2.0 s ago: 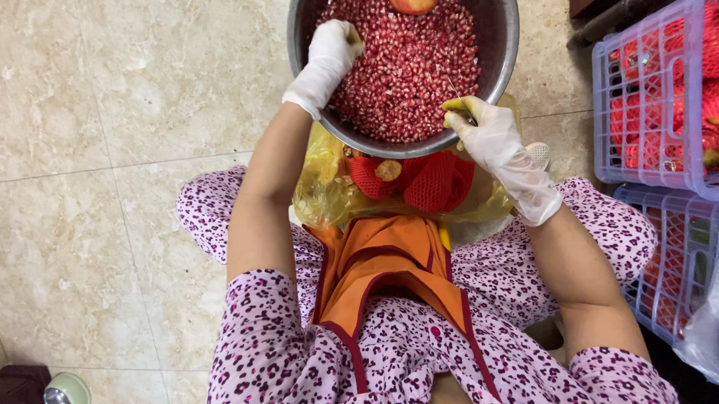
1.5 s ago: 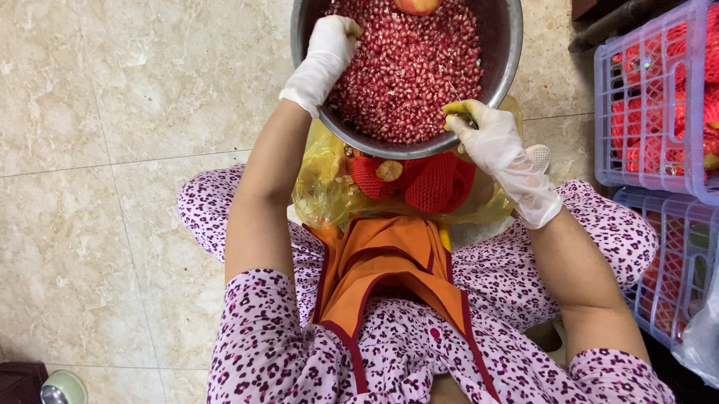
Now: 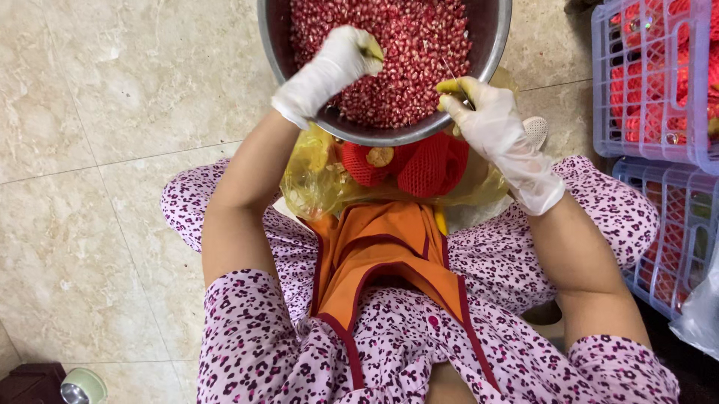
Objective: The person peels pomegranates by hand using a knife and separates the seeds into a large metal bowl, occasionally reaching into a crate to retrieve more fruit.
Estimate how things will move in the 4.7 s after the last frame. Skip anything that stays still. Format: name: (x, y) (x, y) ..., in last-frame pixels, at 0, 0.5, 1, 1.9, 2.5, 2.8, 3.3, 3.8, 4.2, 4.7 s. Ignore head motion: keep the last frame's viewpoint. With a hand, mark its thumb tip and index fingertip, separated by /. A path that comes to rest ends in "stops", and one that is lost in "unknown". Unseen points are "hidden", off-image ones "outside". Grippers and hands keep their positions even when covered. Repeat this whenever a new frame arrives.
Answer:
black-handled knife: (469, 104) (475, 100) (491, 104) (475, 138) (445, 147) (450, 137) (460, 123) (454, 131) (458, 120) (448, 124)
pomegranate: hidden hidden hidden (394, 23) (383, 72) (382, 74) (390, 81) (391, 81) (392, 79) (385, 86)
left hand: (375, 63)/(380, 57) (372, 71)/(375, 73) (375, 174)/(372, 167) (369, 20)/(388, 8) (402, 110)/(361, 39) (382, 93)/(367, 36) (352, 52)/(387, 51) (372, 81)/(379, 51) (353, 57)/(386, 50) (367, 79)/(379, 55)
right hand: (444, 100)/(441, 87) (450, 92)/(445, 83) (477, 73)/(467, 60) (451, 84)/(452, 45) (416, 102)/(412, 69) (425, 113)/(424, 71) (435, 111)/(427, 76) (433, 114)/(428, 72) (433, 106)/(427, 74) (432, 118)/(425, 73)

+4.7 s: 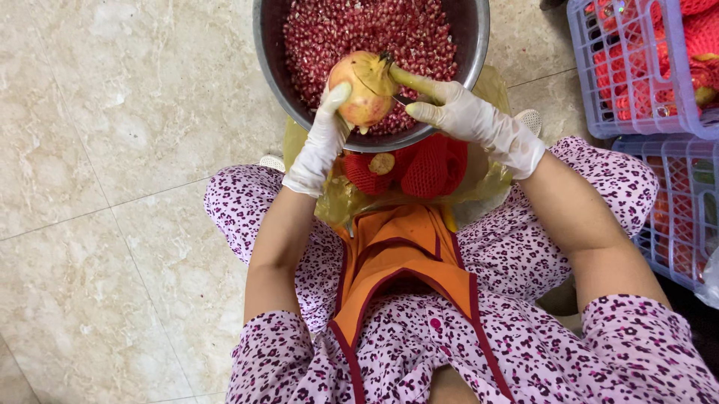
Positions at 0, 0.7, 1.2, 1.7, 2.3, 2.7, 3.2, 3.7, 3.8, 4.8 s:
black-handled knife: (427, 116) (435, 126) (429, 135) (440, 115) (439, 118) (445, 116) (430, 129) (421, 147) (420, 147) (441, 122)
pomegranate: (362, 89) (369, 88) (372, 90) (372, 80) (343, 60) (357, 56) (357, 56) (357, 56) (357, 56) (347, 51)
round pomegranate rind cap: hidden hidden (380, 58) (414, 34) (388, 59) (359, 67) (334, 107) (346, 105) (351, 107) hidden
left hand: (343, 84)/(355, 61) (343, 70)/(369, 66) (346, 66)/(372, 66) (373, 80)/(357, 46) (365, 75)/(342, 38) (357, 65)/(342, 62) (322, 103)/(322, 104) (335, 104)/(334, 106) (341, 107)/(338, 109) (391, 97)/(365, 37)
right hand: (409, 111)/(399, 71) (400, 92)/(397, 65) (402, 80)/(390, 66) (436, 46)/(427, 73) (416, 63)/(424, 100) (424, 56)/(422, 97) (400, 85)/(387, 68) (379, 123)/(370, 89) (375, 122)/(369, 87) (431, 60)/(416, 72)

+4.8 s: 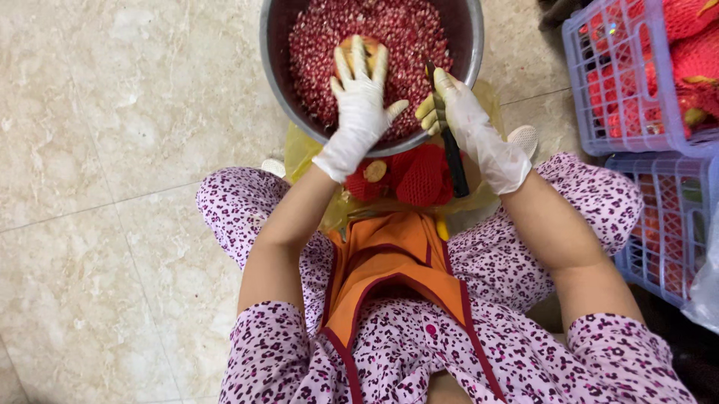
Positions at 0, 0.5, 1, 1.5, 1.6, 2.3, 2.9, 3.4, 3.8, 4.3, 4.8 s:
black-handled knife: (447, 130) (443, 139) (435, 140) (432, 129) (432, 129) (430, 143) (431, 116) (436, 143) (432, 131) (438, 109) (436, 141)
pomegranate: (359, 56) (368, 45) (367, 63) (373, 79) (373, 84) (366, 56) (373, 75) (366, 52) (373, 62) (370, 74) (375, 56)
left hand: (399, 103)/(377, 44) (360, 42)/(352, 23) (376, 57)/(357, 31) (362, 55)/(374, 46) (354, 55)/(382, 59) (376, 60)/(344, 29) (347, 50)/(385, 61) (365, 56)/(339, 38) (368, 62)/(351, 25) (344, 53)/(377, 61) (378, 68)/(350, 31)
right hand: (440, 70)/(425, 81) (419, 90)/(412, 67) (408, 101)/(402, 71) (407, 114)/(408, 72) (411, 117)/(408, 75) (400, 100)/(394, 68) (409, 111)/(409, 66) (405, 100)/(397, 75) (400, 102)/(402, 62) (410, 105)/(407, 65) (408, 98)/(399, 68)

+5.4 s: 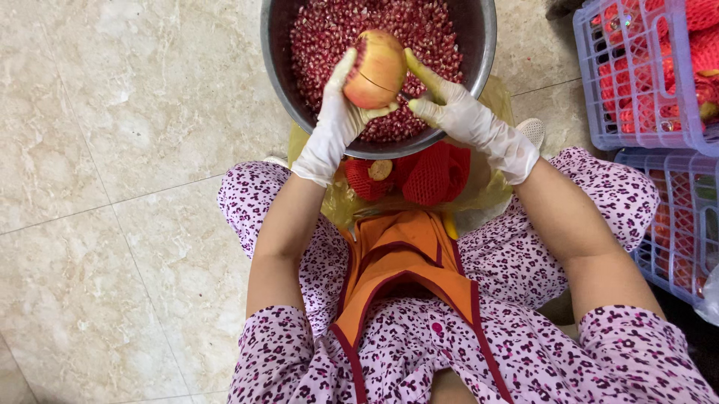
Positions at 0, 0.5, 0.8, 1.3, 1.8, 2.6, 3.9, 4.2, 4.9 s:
black-handled knife: (436, 114) (437, 142) (437, 141) (437, 125) (446, 102) (436, 122) (437, 100) (441, 95) (454, 51)
pomegranate: (374, 70) (369, 54) (373, 59) (376, 65) (376, 70) (372, 63) (389, 68) (398, 74) (368, 42)
left hand: (348, 52)/(375, 58) (363, 59)/(343, 35) (369, 58)/(350, 32) (359, 54)/(364, 45) (349, 51)/(370, 52) (370, 59)/(359, 36) (358, 39)/(376, 39) (370, 50)/(381, 42) (381, 75)/(336, 7)
right hand: (410, 109)/(411, 54) (404, 106)/(403, 72) (404, 98)/(400, 64) (404, 110)/(412, 55) (416, 103)/(417, 56) (401, 111)/(406, 63) (397, 55)/(397, 54) (411, 45)/(402, 39) outside/(462, 7)

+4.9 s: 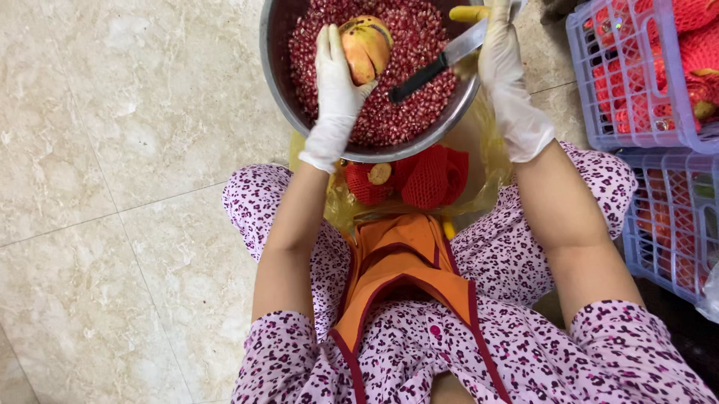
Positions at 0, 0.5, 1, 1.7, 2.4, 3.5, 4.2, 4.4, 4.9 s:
black-handled knife: (449, 56) (397, 67) (431, 36) (406, 45) (398, 77) (427, 40) (404, 66) (453, 25) (385, 72)
pomegranate: (364, 48) (359, 38) (381, 29) (400, 3) (388, 19) (391, 19) (389, 21) (389, 24) (362, 48)
left hand: (378, 80)/(332, 15) (355, 38)/(357, 47) (367, 34)/(382, 24) (379, 17)/(399, 23) (374, 42)/(388, 41) (384, 44)/(386, 40) (377, 22)/(393, 37) (391, 26)/(394, 31) (339, 46)/(348, 38)
right hand: outside/(457, 13) (410, 120)/(401, 77) (426, 93)/(452, 38) (416, 92)/(411, 90) (410, 106)/(404, 106) (424, 83)/(421, 85) (417, 92)/(412, 96) (443, 65)/(437, 66) (402, 99)/(394, 101)

